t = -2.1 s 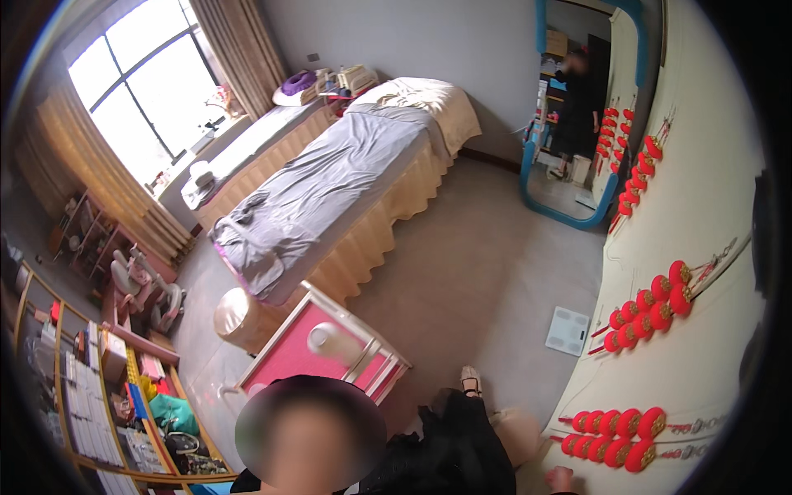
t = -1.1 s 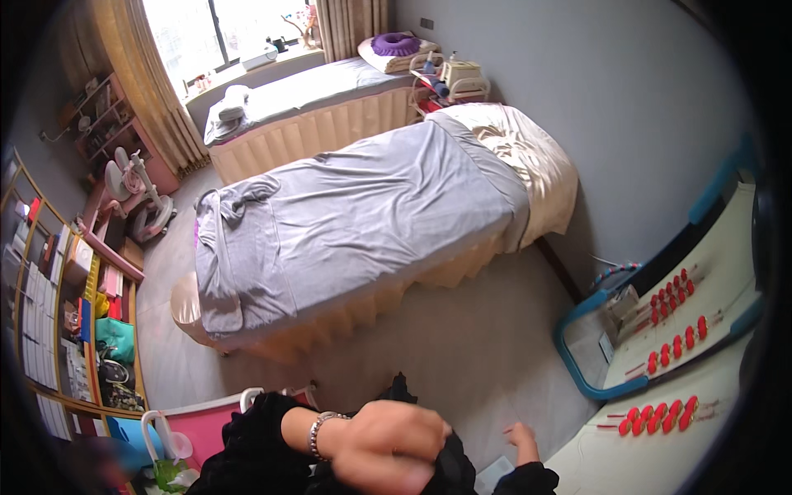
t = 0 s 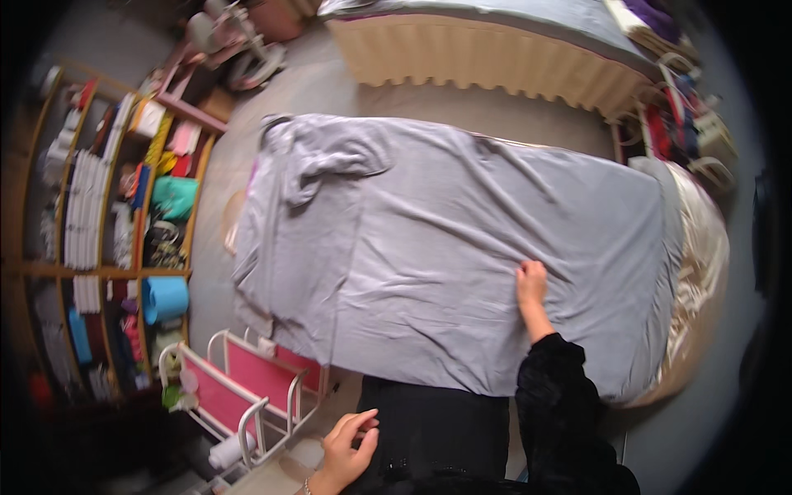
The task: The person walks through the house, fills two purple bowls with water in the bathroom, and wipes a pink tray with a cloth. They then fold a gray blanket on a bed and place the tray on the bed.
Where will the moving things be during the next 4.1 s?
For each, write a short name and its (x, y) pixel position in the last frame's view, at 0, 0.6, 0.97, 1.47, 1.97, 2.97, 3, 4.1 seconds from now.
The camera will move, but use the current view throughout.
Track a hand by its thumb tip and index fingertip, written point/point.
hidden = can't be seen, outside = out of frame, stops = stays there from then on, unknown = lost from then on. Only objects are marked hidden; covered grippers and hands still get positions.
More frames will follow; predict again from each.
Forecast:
small light gray towel: (301, 266) (301, 266) (310, 251) (281, 230) (252, 264) (407, 342) stops
gray towel with printed logo: (337, 158) (337, 158) (337, 158) (337, 158) (337, 158) (338, 153) (339, 152) (469, 149)
left hand: (375, 431)/(372, 412) (312, 379)/(307, 371) (284, 334)/(275, 330) (252, 331)/(251, 326) (204, 381)/(204, 382) (333, 357)/(333, 356) (332, 358)/(331, 356) (299, 378)/(302, 374)
right hand: (519, 270)/(524, 267) (498, 267)/(497, 264) (412, 267)/(415, 271) (327, 223)/(332, 228) (270, 184)/(274, 189) (312, 200)/(320, 186) (313, 196)/(321, 186) (371, 181)/(375, 205)

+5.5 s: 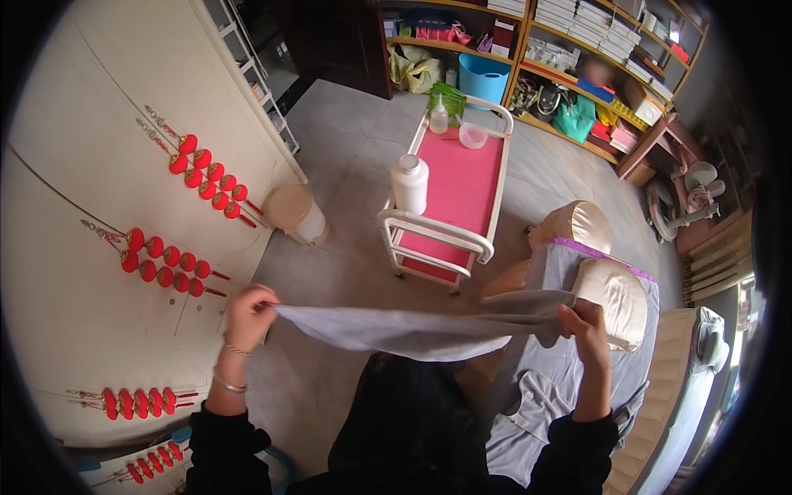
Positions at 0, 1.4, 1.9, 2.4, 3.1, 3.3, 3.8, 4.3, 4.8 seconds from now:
large gray plush towel: (421, 332) (309, 314) (538, 413) (606, 422) (662, 353) (662, 353) (662, 353) (616, 400) (641, 391)
gray bed sheet: (557, 371) (557, 371) (557, 371) (557, 371) (650, 343) (654, 332) (655, 334) (597, 475) (597, 475)
left hand: (270, 310)/(275, 305) (198, 263)/(198, 261) (366, 305)/(375, 295) (532, 351)/(536, 352) (534, 267)/(537, 257) (535, 260)/(537, 251) (529, 238)/(533, 233) (530, 256)/(543, 237) (552, 374)/(552, 366)
right hand: (563, 307)/(563, 323) (418, 326)/(415, 334) (603, 454)/(596, 458) (659, 434)/(656, 434) (645, 286)/(647, 298) (654, 290)/(653, 295) (653, 284)/(659, 287) (559, 388)/(565, 395) (577, 368)/(574, 366)

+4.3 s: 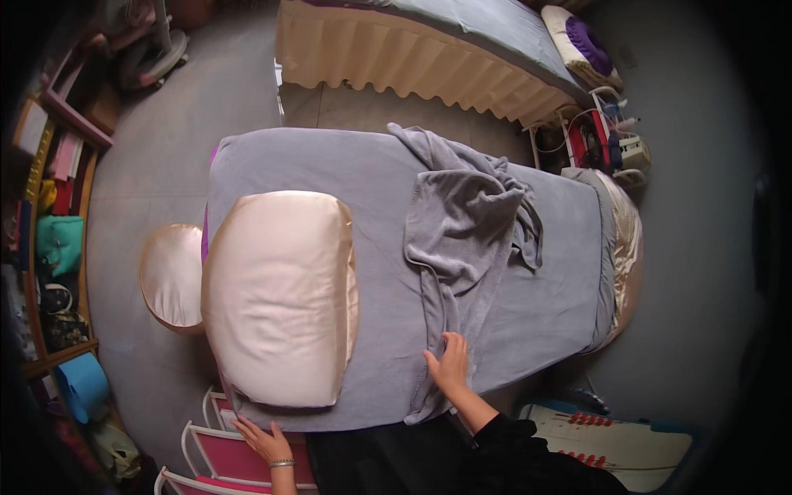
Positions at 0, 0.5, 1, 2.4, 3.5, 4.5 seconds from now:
large gray plush towel: (455, 241) (490, 325) (518, 463) (374, 470) (306, 296) (302, 280)
left hand: (272, 427)/(239, 418) (439, 433)/(423, 424) outside outside (392, 455)/(397, 442) (257, 311)/(226, 298)
right hand: (432, 350)/(442, 338) (438, 429)/(432, 425) (472, 392)/(453, 387) (527, 157)/(516, 149) (411, 135)/(403, 108) (388, 283)/(394, 277)

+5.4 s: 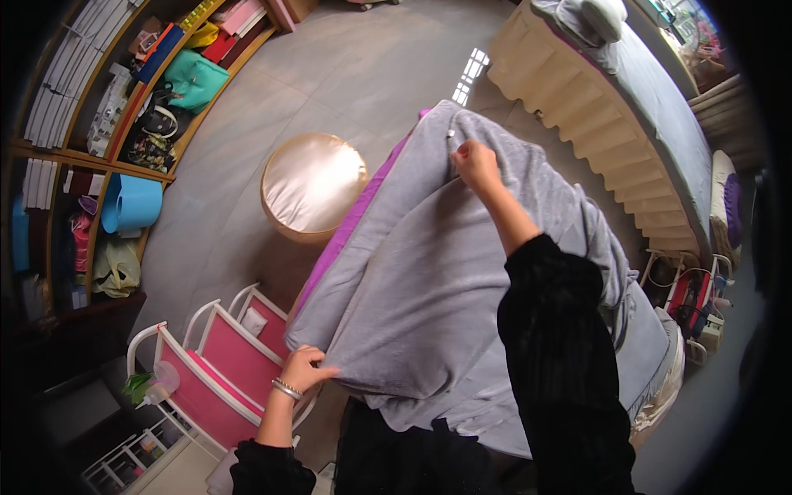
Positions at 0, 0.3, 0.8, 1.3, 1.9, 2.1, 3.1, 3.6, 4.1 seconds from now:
small light gray towel: (505, 401) (505, 401) (505, 401) (505, 401) (531, 383) (584, 422) outside hidden hidden
large gray plush towel: (427, 291) (427, 294) (424, 262) stops
left hand: (336, 372)/(317, 365) (320, 398)/(311, 392) (271, 345)/(256, 330) (327, 395)/(330, 381) (395, 417)/(395, 410) (496, 467)/(517, 455) outside outside (538, 443)/(548, 442)
right hand: (451, 156)/(462, 154) (474, 118)/(479, 123) (432, 175)/(443, 144) (472, 410)/(476, 410) (471, 413)/(478, 409) (502, 435)/(497, 427) (509, 485)/(498, 470) unknown

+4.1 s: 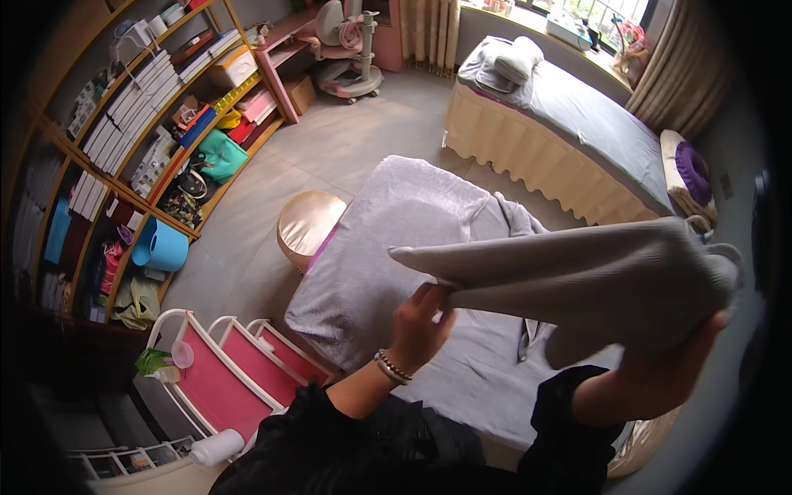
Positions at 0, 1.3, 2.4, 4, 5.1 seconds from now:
small light gray towel: (582, 278) (394, 249) (410, 235) stops
gray towel with printed logo: (501, 219) (501, 219) (501, 219) (549, 439) (534, 396)
left hand: (446, 305)/(447, 295) (357, 376)/(367, 366) (353, 370)/(348, 369) (504, 407)/(493, 347) (393, 406)/(397, 403)
right hand: (701, 333)/(714, 271) (459, 198)/(458, 193) (458, 349)/(460, 350) outside outside

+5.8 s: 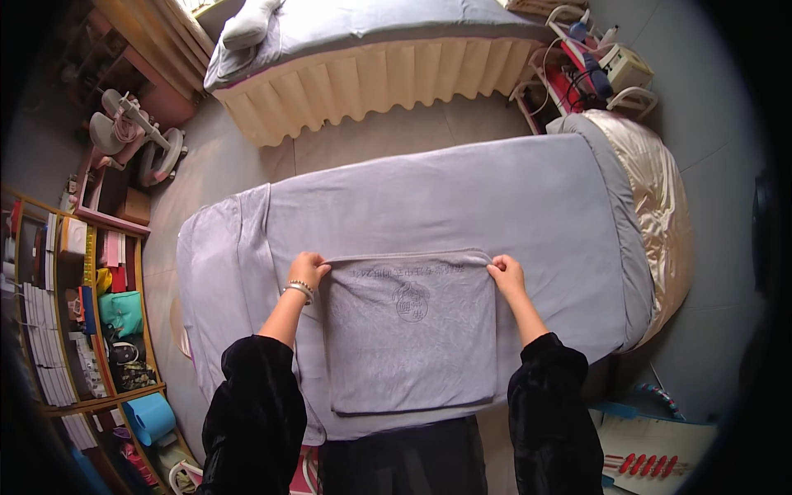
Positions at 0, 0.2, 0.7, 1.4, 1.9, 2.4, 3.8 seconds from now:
gray towel with printed logo: (411, 332) (413, 334) (410, 338) (417, 342) (433, 326) (332, 398) hidden
pink and white trolley cart: (303, 473) (303, 473) (303, 473) (303, 473) (303, 473) (303, 473) outside
left hand: (327, 269)/(320, 261) (334, 275)/(327, 262) (266, 400)/(240, 391) (325, 351)/(318, 335) (363, 352)/(348, 348) (241, 421)/(236, 415) outside
right hand: (488, 269)/(494, 265) (479, 274)/(484, 268) (572, 378)/(572, 371) (504, 347)/(507, 337) (491, 350)/(498, 336) (390, 426)/(396, 416) outside

